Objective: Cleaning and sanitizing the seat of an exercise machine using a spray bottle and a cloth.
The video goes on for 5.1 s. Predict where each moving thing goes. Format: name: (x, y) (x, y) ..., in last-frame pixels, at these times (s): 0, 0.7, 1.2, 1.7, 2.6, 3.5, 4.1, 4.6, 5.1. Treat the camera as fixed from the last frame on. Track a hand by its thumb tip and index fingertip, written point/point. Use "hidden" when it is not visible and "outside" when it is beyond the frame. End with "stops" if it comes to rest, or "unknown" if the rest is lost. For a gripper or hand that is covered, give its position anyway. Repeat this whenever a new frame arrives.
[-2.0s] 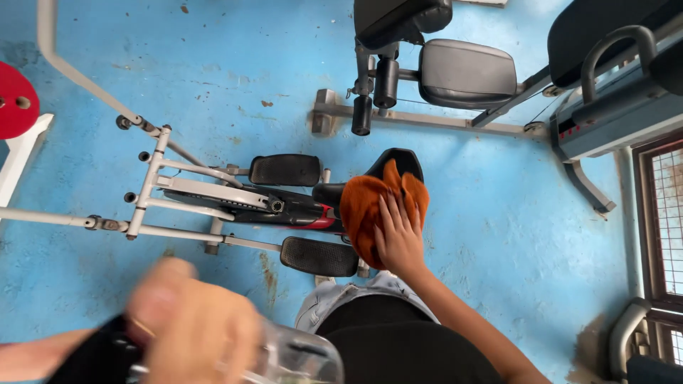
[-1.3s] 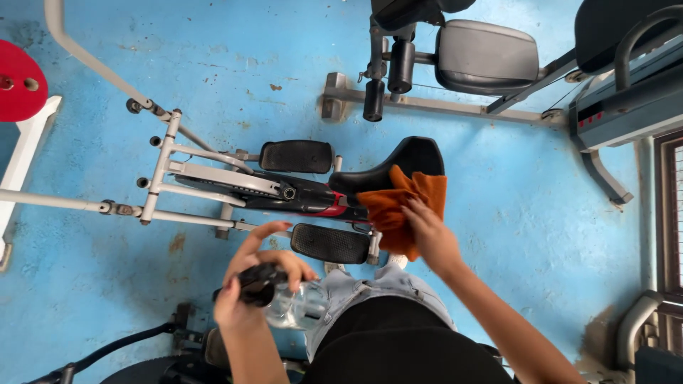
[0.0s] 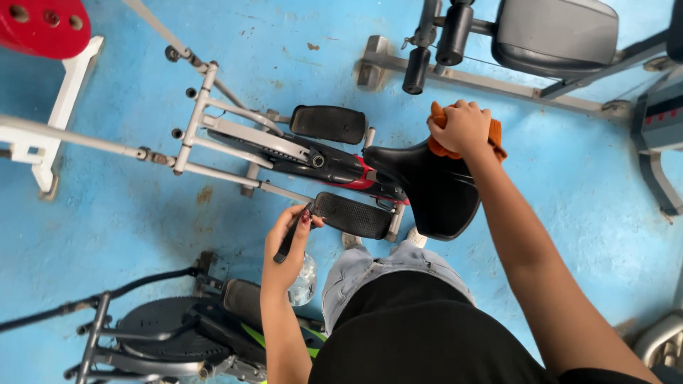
orange cloth: (465, 135) (442, 174) (392, 155) (402, 154) (431, 202) (467, 136) (454, 154) (461, 138) (468, 134)
clear spray bottle with black trigger head: (297, 254) (300, 257) (297, 265) (294, 267) (375, 297) (435, 291) (454, 279) (460, 271) (457, 264)
left hand: (305, 214)/(315, 210) (303, 216)/(311, 208) (303, 223)/(307, 216) (299, 227)/(304, 222) (373, 262)/(379, 262) (451, 265)/(433, 260) (471, 264)/(449, 255) (468, 258)/(453, 247) (467, 254)/(448, 243)
right hand: (428, 123)/(443, 120) (413, 194)/(425, 161) (382, 179)/(366, 144) (370, 162)/(372, 142) (416, 229)/(406, 206) (457, 144)/(464, 114) (433, 160)/(439, 128) (445, 156)/(450, 120) (456, 160)/(458, 128)

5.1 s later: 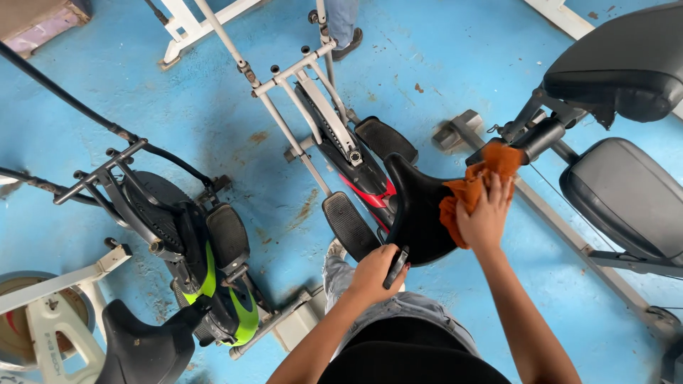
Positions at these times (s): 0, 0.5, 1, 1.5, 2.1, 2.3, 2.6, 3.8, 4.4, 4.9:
orange cloth: (478, 192) (458, 216) (464, 196) (460, 199) (450, 207) (449, 215) (453, 203) (447, 234) (461, 248) (479, 228)
clear spray bottle with black trigger head: (394, 272) (394, 274) (392, 273) (390, 276) (395, 286) (397, 295) (385, 283) (356, 259) (390, 279) (385, 232)
left hand: (406, 267)/(400, 252) (406, 272)/(395, 262) (402, 272)/(393, 256) (402, 277)/(396, 260) (406, 289)/(400, 273) (407, 300)/(400, 286) (404, 281)/(395, 269) (381, 259)/(389, 238) (429, 319)/(431, 261) (421, 228)/(427, 215)
right hand: (456, 206)/(473, 182) (422, 231)/(450, 197) (431, 209)/(447, 178) (426, 204)/(446, 171) (401, 217)/(417, 179) (409, 247)/(403, 208) (416, 209)/(429, 181) (470, 294)/(460, 276) (479, 301)/(481, 280) (542, 262)/(534, 222)

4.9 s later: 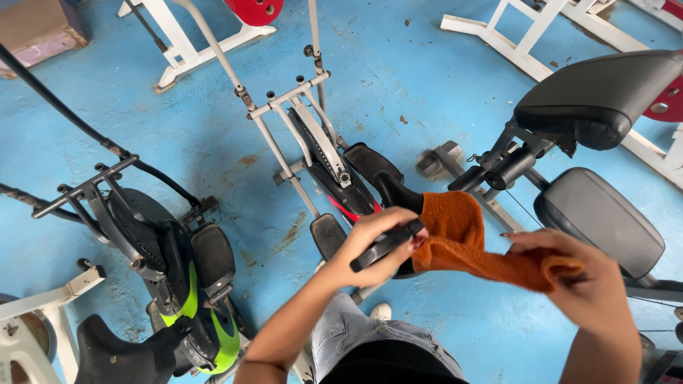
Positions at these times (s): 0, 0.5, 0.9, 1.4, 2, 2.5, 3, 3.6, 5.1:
orange cloth: (470, 245) (525, 80) (479, 223) (444, 224) (430, 224) (429, 219) (443, 236) (425, 211) (374, 186)
clear spray bottle with black trigger head: (384, 247) (424, 48) (381, 220) (374, 230) (371, 235) (368, 227) (358, 231) (330, 237) (308, 256)
left hand: (417, 244)/(424, 232) (456, 33)/(463, 22) (418, 218)/(429, 205) (404, 226)/(404, 224) (400, 218)/(389, 209) (391, 211)/(388, 196) (385, 212)/(381, 202) (347, 218)/(343, 211) (323, 242)/(318, 232)
right hand: (526, 277)/(517, 240) (631, 18)/(637, 19) (641, 195)/(610, 193) (525, 256)/(502, 253) (465, 231)/(481, 229) (470, 227)/(473, 229) (501, 220)/(509, 222) (404, 197)/(444, 184) (381, 190)/(384, 179)

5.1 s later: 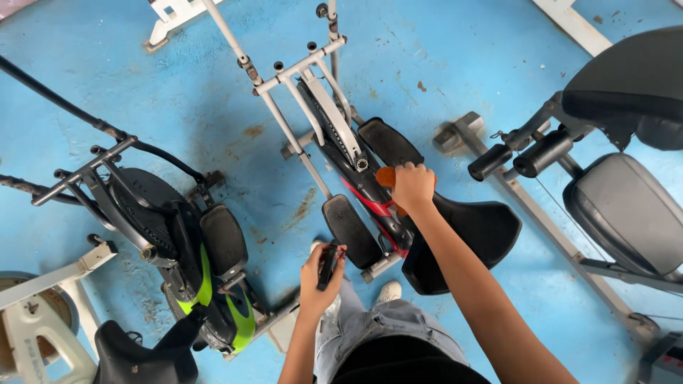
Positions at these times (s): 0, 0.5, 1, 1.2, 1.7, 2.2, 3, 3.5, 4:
orange cloth: (393, 183) (396, 185) (427, 223) (405, 194) (463, 235) (447, 257) (482, 234) (460, 260) (433, 275)
clear spray bottle with black trigger head: (327, 277) (327, 278) (338, 278) (345, 281) (364, 281) (374, 284) (375, 287) (328, 287) (355, 289)
left hand: (343, 261)/(337, 249) (340, 261)/(336, 251) (355, 267)/(352, 256) (362, 271)/(358, 258) (381, 275)/(380, 261) (391, 280)/(390, 266) (394, 280)/(390, 264) (346, 267)/(340, 253) (371, 266)/(366, 258)
right hand: (400, 188)/(404, 176) (399, 190)/(407, 170) (417, 237)/(425, 201) (395, 199)/(427, 167) (444, 244)/(471, 214) (436, 271)/(453, 237) (469, 238)/(492, 212) (469, 285)/(461, 246) (431, 302)/(429, 266)

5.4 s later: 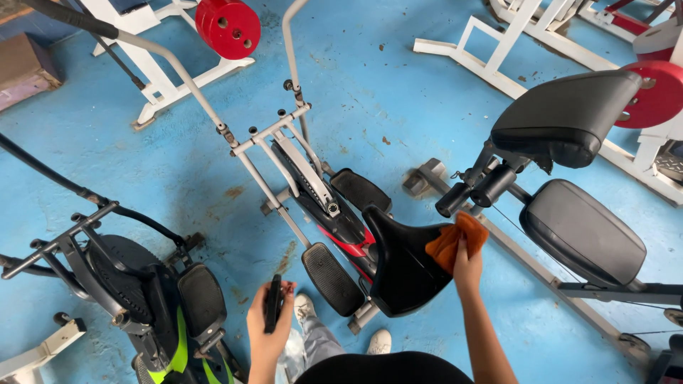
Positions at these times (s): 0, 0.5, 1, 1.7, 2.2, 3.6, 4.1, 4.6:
orange cloth: (457, 241) (439, 249) (426, 281) (392, 276) (409, 290) (419, 254) (373, 193) (356, 192)
clear spray bottle with black trigger head: (277, 318) (295, 295) (328, 296) (324, 301) (316, 311) (324, 257) (303, 229) (291, 226)
left hand: (291, 297)/(289, 289) (311, 276)/(306, 267) (343, 277)/(339, 267) (339, 279)/(335, 270) (329, 289)/(325, 280) (338, 247)/(337, 236) (314, 226)/(319, 215) (302, 226)/(308, 219)
right hand: (463, 244)/(464, 240) (441, 246)/(461, 236) (429, 279)/(442, 264) (383, 305)/(383, 273) (431, 305)/(405, 302) (393, 259)/(417, 226) (365, 217)/(353, 185) (357, 189)/(366, 187)

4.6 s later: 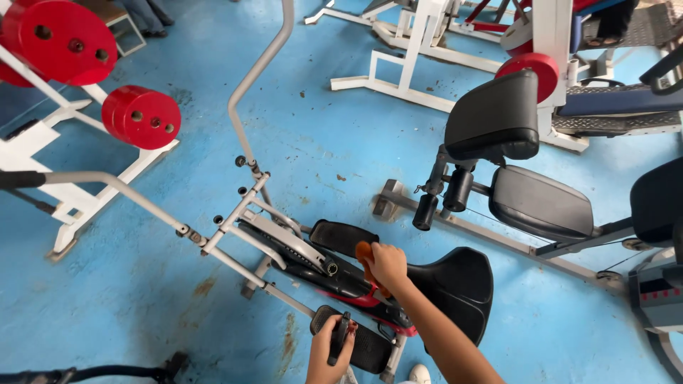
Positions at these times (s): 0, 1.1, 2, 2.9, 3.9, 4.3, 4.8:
orange cloth: (369, 262) (415, 272) (490, 270) (453, 298) (460, 295) (456, 293) (466, 276)
clear spray bottle with black trigger head: (338, 343) (364, 326) (391, 326) (395, 324) (368, 333) (347, 331) (333, 324)
left hand: (351, 338)/(352, 326) (378, 311)/(375, 297) (405, 307)/(399, 296) (408, 310)/(404, 294) (384, 316)/(380, 300) (363, 319)/(361, 306) (348, 312)/(348, 298)
right hand: (369, 259)/(377, 254) (407, 293)/(407, 258) (477, 265)/(484, 238) (447, 323)/(438, 285) (457, 302)/(455, 268) (423, 320)/(440, 280) (435, 279)/(476, 254)

